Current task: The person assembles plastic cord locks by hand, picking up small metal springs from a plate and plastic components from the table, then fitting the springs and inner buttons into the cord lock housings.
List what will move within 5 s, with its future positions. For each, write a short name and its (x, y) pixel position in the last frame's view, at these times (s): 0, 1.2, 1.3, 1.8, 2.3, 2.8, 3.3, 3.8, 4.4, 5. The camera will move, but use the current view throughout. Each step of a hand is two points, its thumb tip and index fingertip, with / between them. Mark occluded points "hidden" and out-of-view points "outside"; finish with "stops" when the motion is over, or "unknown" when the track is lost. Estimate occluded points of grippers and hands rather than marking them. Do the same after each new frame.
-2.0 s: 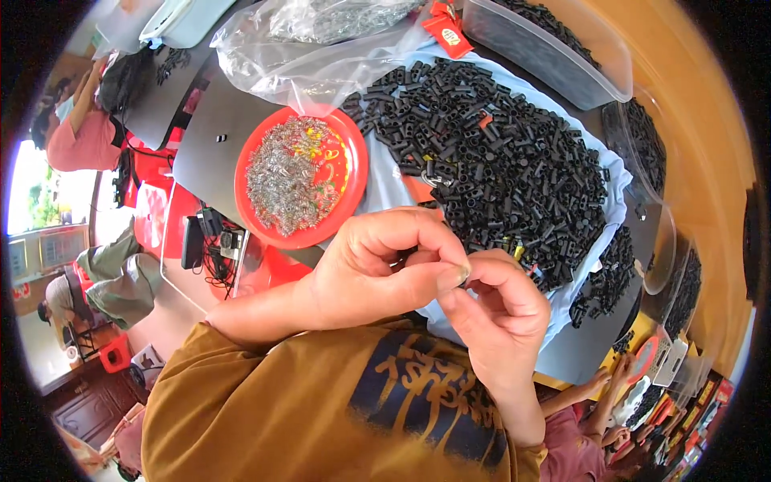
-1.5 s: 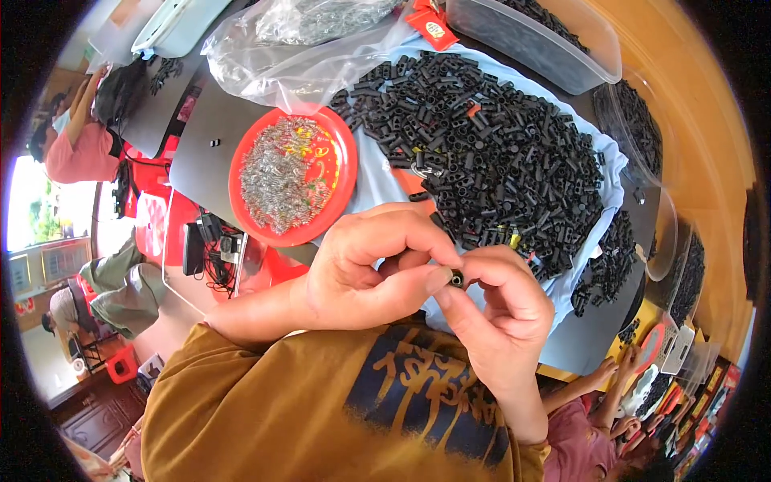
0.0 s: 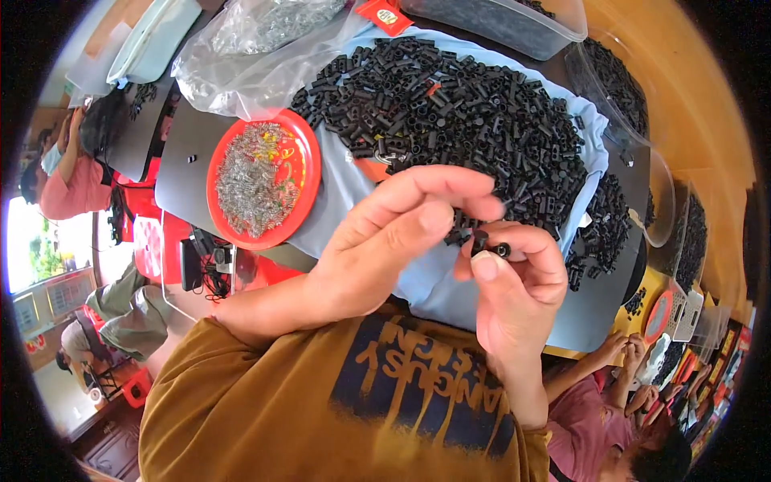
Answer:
black cord lock housing: (501, 251) hidden hidden (483, 280) (477, 288) (470, 295) (478, 304) hidden hidden hidden
left hand: (442, 218)/(482, 186) (470, 281)/(484, 258) (469, 280)/(481, 259) (437, 288)/(494, 263) (464, 287)/(492, 254) (460, 303)/(492, 258) (470, 304)/(507, 273) outside (551, 274)/(573, 267) (565, 279)/(583, 272)
right hand: (473, 267)/(492, 233) (461, 281)/(482, 270) (462, 279)/(483, 270) (462, 285)/(480, 277) (455, 290)/(468, 277) (472, 309)/(475, 285) (479, 315)/(480, 291) (529, 317)/(536, 309) (511, 331)/(523, 328) (596, 308)/(615, 302)

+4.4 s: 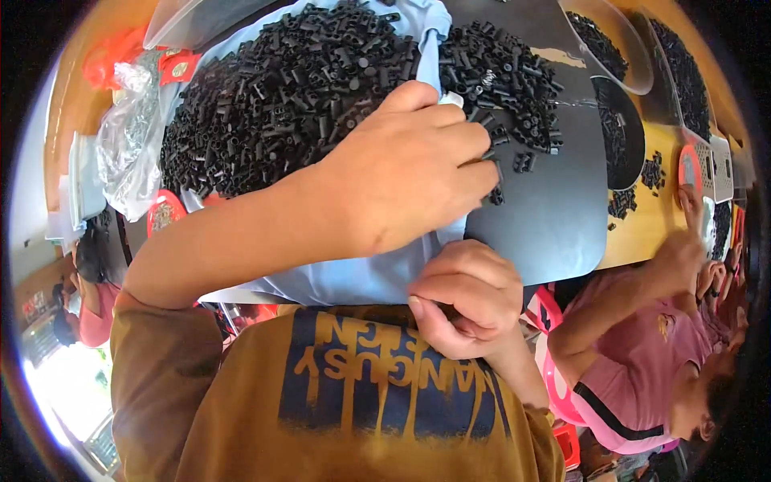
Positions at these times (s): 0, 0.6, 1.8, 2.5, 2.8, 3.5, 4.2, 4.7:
black cord lock housing: hidden (571, 185) (582, 236) (462, 240) (391, 242) (256, 269) (323, 281) (380, 289)
small metal spring: hidden hidden hidden hidden hidden (205, 277) (293, 300) (376, 292)
left hand: (450, 198)/(479, 173) (484, 194)/(503, 172) (369, 185)/(378, 164) (172, 238)/(170, 228) (178, 236)/(173, 225) (201, 275)/(192, 242) (290, 299)/(273, 275) (348, 281)/(360, 253)
right hand: (415, 295)/(423, 288) (561, 213)/(586, 194) (564, 244)/(585, 208) (462, 256)/(458, 215) (390, 259)/(390, 220) (259, 282)/(241, 259) (309, 305)/(298, 284) (370, 296)/(372, 273)

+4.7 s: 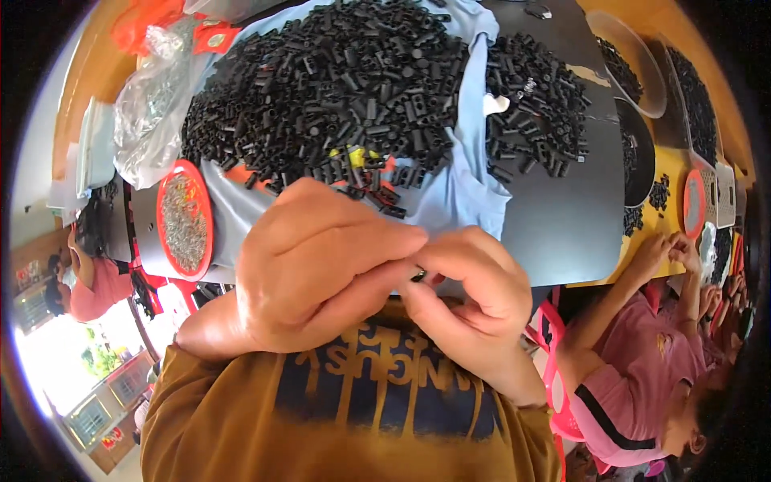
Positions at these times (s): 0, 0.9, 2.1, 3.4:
black cord lock housing: (418, 275) (520, 267) (479, 273) (462, 288)
small metal spring: (417, 276) (520, 268) (480, 274) hidden
black cord lock button: hidden hidden (481, 255) (458, 276)
left hand: (388, 263)/(413, 229) (510, 182)/(516, 167) (450, 267)/(477, 243) (437, 287)/(463, 269)
right hand: (405, 282)/(413, 257) (495, 266)/(520, 246) (453, 279)/(462, 261) (426, 300)/(448, 285)

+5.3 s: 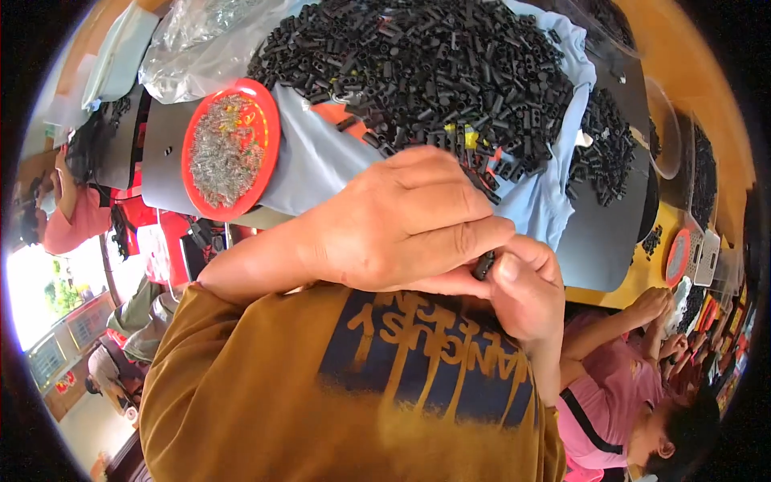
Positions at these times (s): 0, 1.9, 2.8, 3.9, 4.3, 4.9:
black cord lock housing: (483, 265) (501, 220) (579, 216) hidden hidden hidden
left hand: (469, 279)/(508, 226) (519, 267)/(521, 230) (565, 263)/(602, 190) (559, 182)/(566, 177) (561, 185)/(567, 176) (571, 187)/(564, 175)
right hand: (490, 262)/(461, 257) (636, 343)/(629, 319) unknown

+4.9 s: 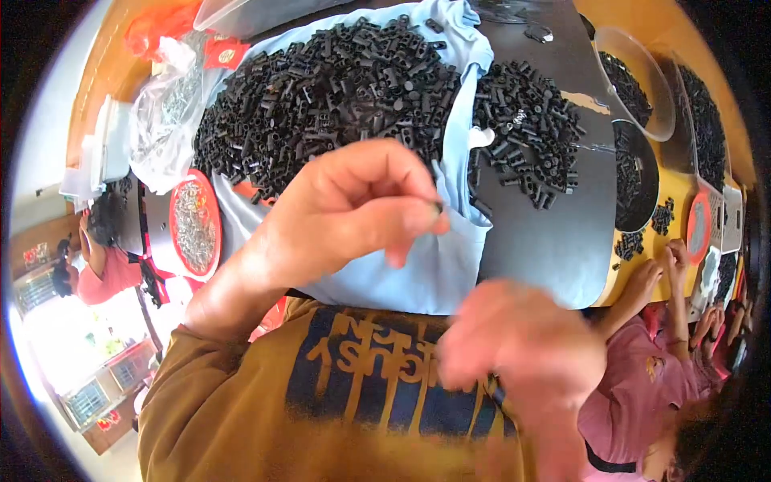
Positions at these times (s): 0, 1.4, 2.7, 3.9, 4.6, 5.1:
black cord lock housing: hidden hidden (332, 275) (306, 280) (292, 279) (266, 269)
left hand: (414, 213)/(410, 200) (268, 212)/(255, 198) (326, 289)/(310, 265) (207, 227)/(204, 219) (217, 236)/(212, 232) (198, 254)/(194, 250)
right hand: (540, 455)/(482, 349) (305, 291)/(289, 273) (338, 292)/(333, 258) (310, 301)/(295, 274) (288, 292)/(293, 271) (267, 285)/(263, 264)

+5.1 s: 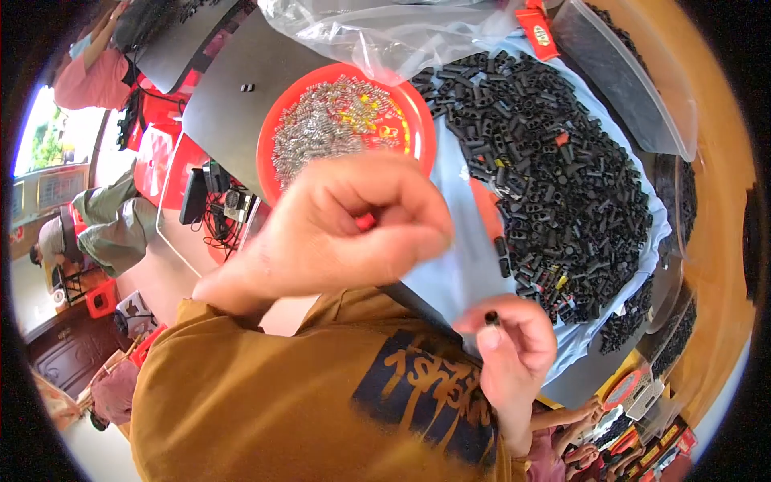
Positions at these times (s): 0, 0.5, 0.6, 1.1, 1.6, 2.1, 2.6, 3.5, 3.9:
black cord lock button: hidden hidden hidden hidden hidden hidden (545, 317) (550, 348) (552, 361)
black cord lock housing: (492, 318) (514, 333) (519, 336) (539, 350) (537, 340) (534, 343) (562, 362) (569, 364) (572, 365)
small metal spring: hidden (530, 333) (532, 346) (537, 352) (543, 339) (537, 345) hidden hidden (573, 365)
left hand: (432, 242)/(434, 233) (519, 328)/(521, 324) (527, 335)/(528, 331) (529, 343)/(532, 343) (528, 338)/(542, 331) (524, 344)/(557, 327) (543, 334)/(582, 314) (509, 345)/(587, 354) (531, 365)/(570, 354)
right hand: (477, 332)/(485, 307) (520, 348)/(520, 320) (522, 356)/(523, 330) (541, 360)/(533, 335) (549, 348)/(542, 322) (549, 351)/(539, 323) (548, 370)/(558, 349) (518, 357)/(534, 345) (550, 369)/(575, 355)

